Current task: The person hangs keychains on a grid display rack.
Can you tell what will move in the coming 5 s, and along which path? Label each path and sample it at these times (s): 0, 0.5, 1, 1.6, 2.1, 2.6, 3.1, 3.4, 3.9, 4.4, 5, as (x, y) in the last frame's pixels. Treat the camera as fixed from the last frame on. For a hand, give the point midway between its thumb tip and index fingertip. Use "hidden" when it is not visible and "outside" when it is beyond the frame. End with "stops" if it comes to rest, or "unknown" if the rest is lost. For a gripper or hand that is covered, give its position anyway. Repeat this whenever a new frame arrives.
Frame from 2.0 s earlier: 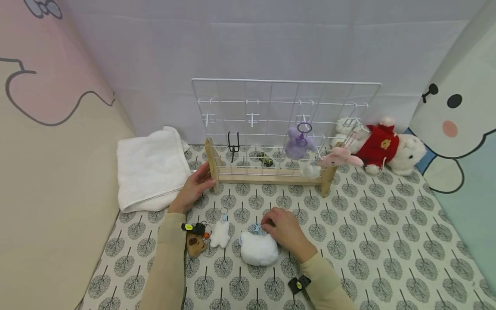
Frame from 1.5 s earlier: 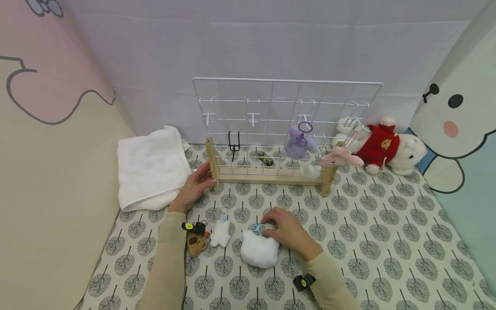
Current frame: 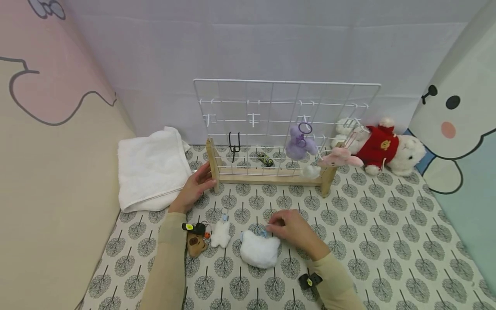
large white plush keychain with blue ring: (260, 249) (260, 248) (260, 237) (257, 205) (256, 198) (254, 188) (254, 176) (253, 169) (251, 164) (251, 155) (250, 154)
right hand: (265, 230) (266, 222) (264, 217) (264, 199) (262, 188) (261, 177) (258, 163) (256, 155) (255, 144) (257, 133) (257, 133)

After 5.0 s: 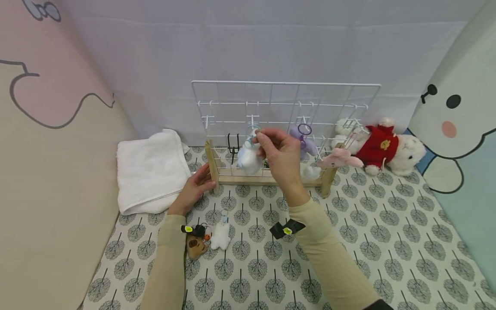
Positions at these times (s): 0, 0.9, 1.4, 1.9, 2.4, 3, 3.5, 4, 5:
left hand: (212, 172) (212, 172) (212, 172) (212, 172) (212, 172) (212, 172) (212, 172) (212, 172) (202, 167)
right hand: (256, 135) (257, 137) (264, 148) (275, 165) (292, 181) (326, 184) (332, 178) (330, 175) (328, 178)

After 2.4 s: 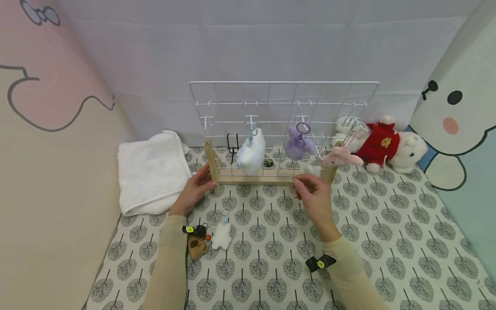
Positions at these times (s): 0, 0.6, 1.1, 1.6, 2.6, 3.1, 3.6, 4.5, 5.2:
left hand: (213, 172) (213, 172) (213, 173) (213, 173) (202, 167) (197, 167) (198, 189) (205, 218) (208, 226)
right hand: (292, 181) (327, 182) (333, 176) (331, 174) (328, 177) stops

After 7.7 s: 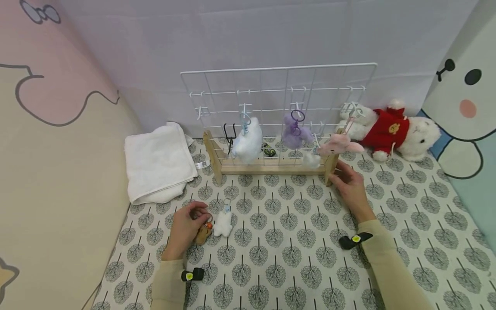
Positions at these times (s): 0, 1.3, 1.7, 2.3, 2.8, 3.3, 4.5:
brown capybara plush keychain: (204, 233) (214, 198) (207, 187) (205, 172) (202, 161) (200, 150) (204, 138)
left hand: (208, 213) (197, 192) (193, 179) (188, 157) (186, 143) (184, 130) (190, 115)

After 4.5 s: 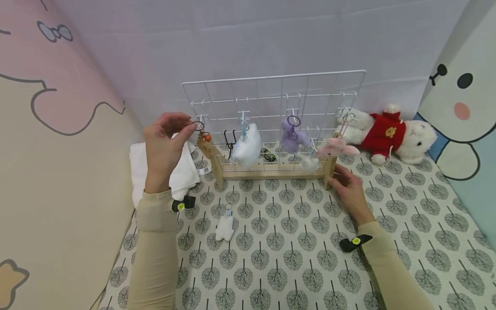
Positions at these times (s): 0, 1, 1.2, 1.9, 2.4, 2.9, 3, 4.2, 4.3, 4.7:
left hand: (191, 122) (190, 136) (190, 144) (199, 166) (216, 189) (221, 197) (222, 197) (226, 202) stops

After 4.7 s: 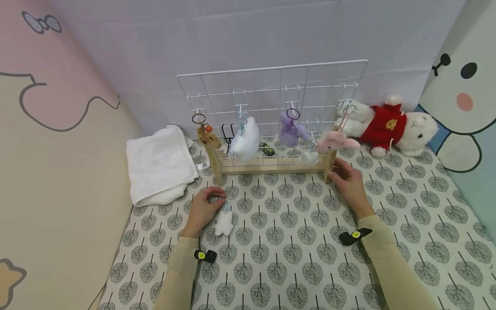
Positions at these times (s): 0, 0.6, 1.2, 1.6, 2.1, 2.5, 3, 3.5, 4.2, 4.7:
small white bear plush keychain: (224, 222) (224, 222) (225, 220) (224, 216) (224, 205) (221, 192) (223, 188) (225, 183) (231, 174) (231, 173)
left hand: (224, 197) (223, 195) (220, 192) (216, 188) (215, 181) (214, 175) (215, 171) (216, 165) (222, 159) (222, 155)

